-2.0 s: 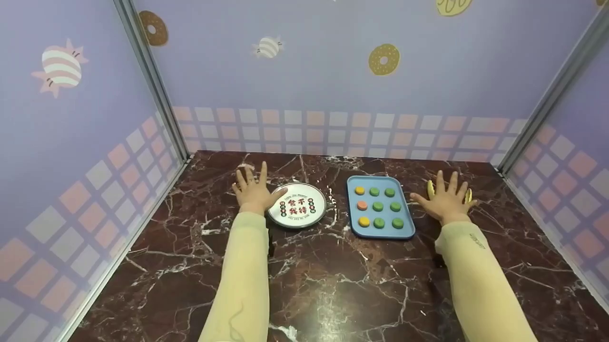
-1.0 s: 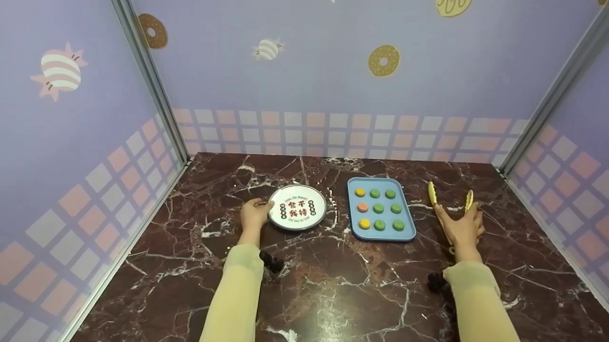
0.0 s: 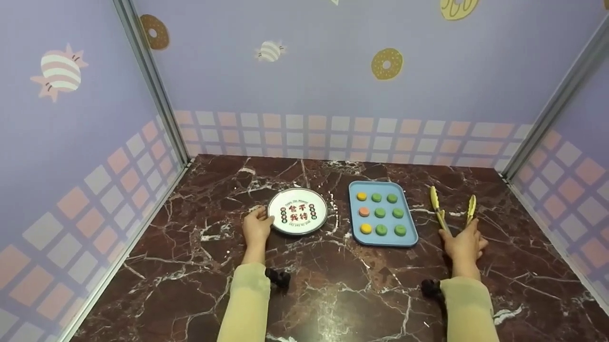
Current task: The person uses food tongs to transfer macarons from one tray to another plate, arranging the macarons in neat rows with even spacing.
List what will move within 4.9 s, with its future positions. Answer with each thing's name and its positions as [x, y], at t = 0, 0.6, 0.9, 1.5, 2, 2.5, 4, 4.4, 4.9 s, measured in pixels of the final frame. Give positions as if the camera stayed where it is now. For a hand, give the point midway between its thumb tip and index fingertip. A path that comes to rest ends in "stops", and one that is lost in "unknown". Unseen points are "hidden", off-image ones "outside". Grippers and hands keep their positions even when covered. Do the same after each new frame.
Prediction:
yellow-tipped food tongs: [454, 219] [458, 220] [461, 223] [460, 224] [461, 223] [470, 201] [398, 196] [391, 197] [388, 197]
right hand: [457, 221] [464, 226] [465, 229] [462, 229] [464, 227] [469, 212] [400, 196] [390, 197] [388, 200]

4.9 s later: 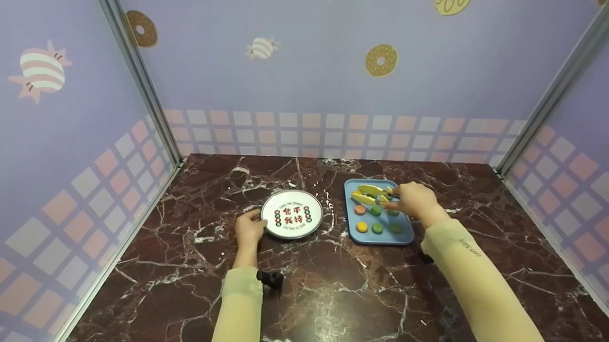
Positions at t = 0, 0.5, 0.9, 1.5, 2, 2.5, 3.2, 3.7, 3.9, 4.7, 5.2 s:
yellow-tipped food tongs: [383, 197] [383, 196] [384, 196] [388, 194] [376, 190] [348, 192] [317, 201] [307, 205] stops
yellow macaron: [357, 194] [357, 194] [358, 193] [361, 190] [346, 187] [319, 188] [290, 199] [280, 203] stops
right hand: [384, 199] [383, 197] [384, 197] [387, 193] [376, 190] [349, 191] [316, 201] [305, 205] stops

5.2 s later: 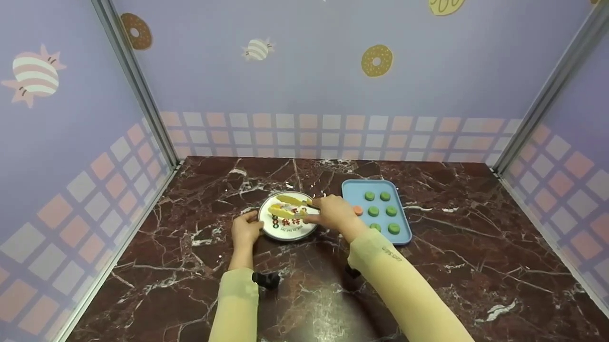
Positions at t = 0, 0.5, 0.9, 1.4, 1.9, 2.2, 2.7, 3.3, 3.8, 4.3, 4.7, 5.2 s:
yellow-tipped food tongs: [304, 209] [312, 204] [321, 201] [350, 199] [384, 199] [395, 200] [398, 201] [396, 201] [396, 202] [396, 200] [392, 197] [378, 195]
green macaron: [369, 196] [369, 196] [369, 196] [369, 196] [369, 196] [369, 196] [369, 196] [369, 196] [369, 195] [368, 193] [364, 190] [350, 189]
right hand: [301, 207] [310, 203] [321, 201] [350, 198] [383, 199] [395, 201] [395, 201] [393, 200] [394, 200] [393, 198] [389, 196] [376, 195]

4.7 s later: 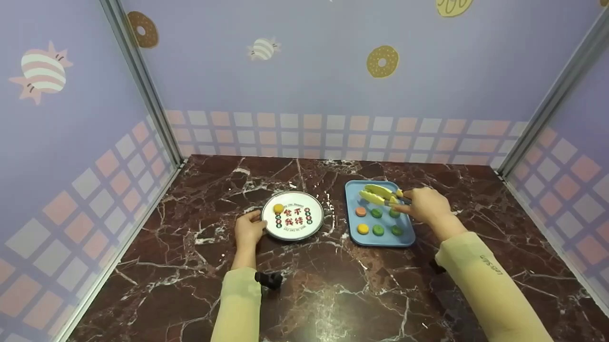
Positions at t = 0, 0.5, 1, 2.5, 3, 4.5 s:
yellow-tipped food tongs: [396, 199] [382, 197] [369, 197] [320, 206] [319, 206] [348, 200]
green macaron: [368, 191] [354, 190] [340, 190] [294, 202] stops
right hand: [392, 197] [379, 196] [367, 197] [320, 206] [319, 209] [346, 202]

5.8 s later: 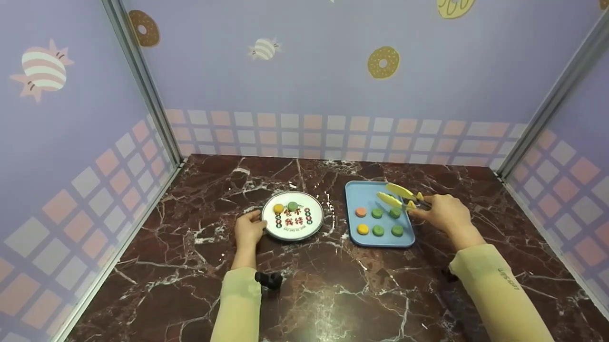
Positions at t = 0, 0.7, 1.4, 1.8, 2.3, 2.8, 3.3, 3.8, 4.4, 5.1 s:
yellow-tipped food tongs: [414, 202] [414, 203] [414, 203] [414, 201] [409, 198] [392, 196] [368, 197] [348, 199] [336, 202] [334, 204]
green macaron: [390, 198] [390, 198] [389, 196] [388, 195] [382, 191] [363, 190] [340, 191] [320, 193] [309, 199] [307, 203]
right hand: [411, 200] [412, 206] [413, 207] [413, 206] [403, 198] [388, 196] [367, 197] [347, 201] [335, 203] [333, 205]

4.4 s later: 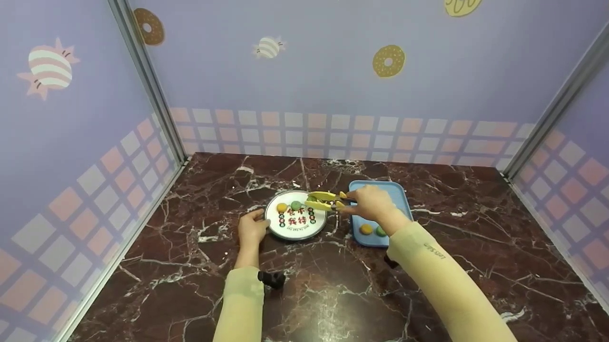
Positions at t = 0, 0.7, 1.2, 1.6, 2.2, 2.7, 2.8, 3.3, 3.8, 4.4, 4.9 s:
yellow-tipped food tongs: [340, 201] [338, 204] [339, 204] [342, 203] [371, 200] [392, 206] [394, 208] [398, 211] stops
right hand: [339, 202] [337, 204] [339, 206] [342, 207] [369, 203] [390, 205] [392, 207] [395, 211] stops

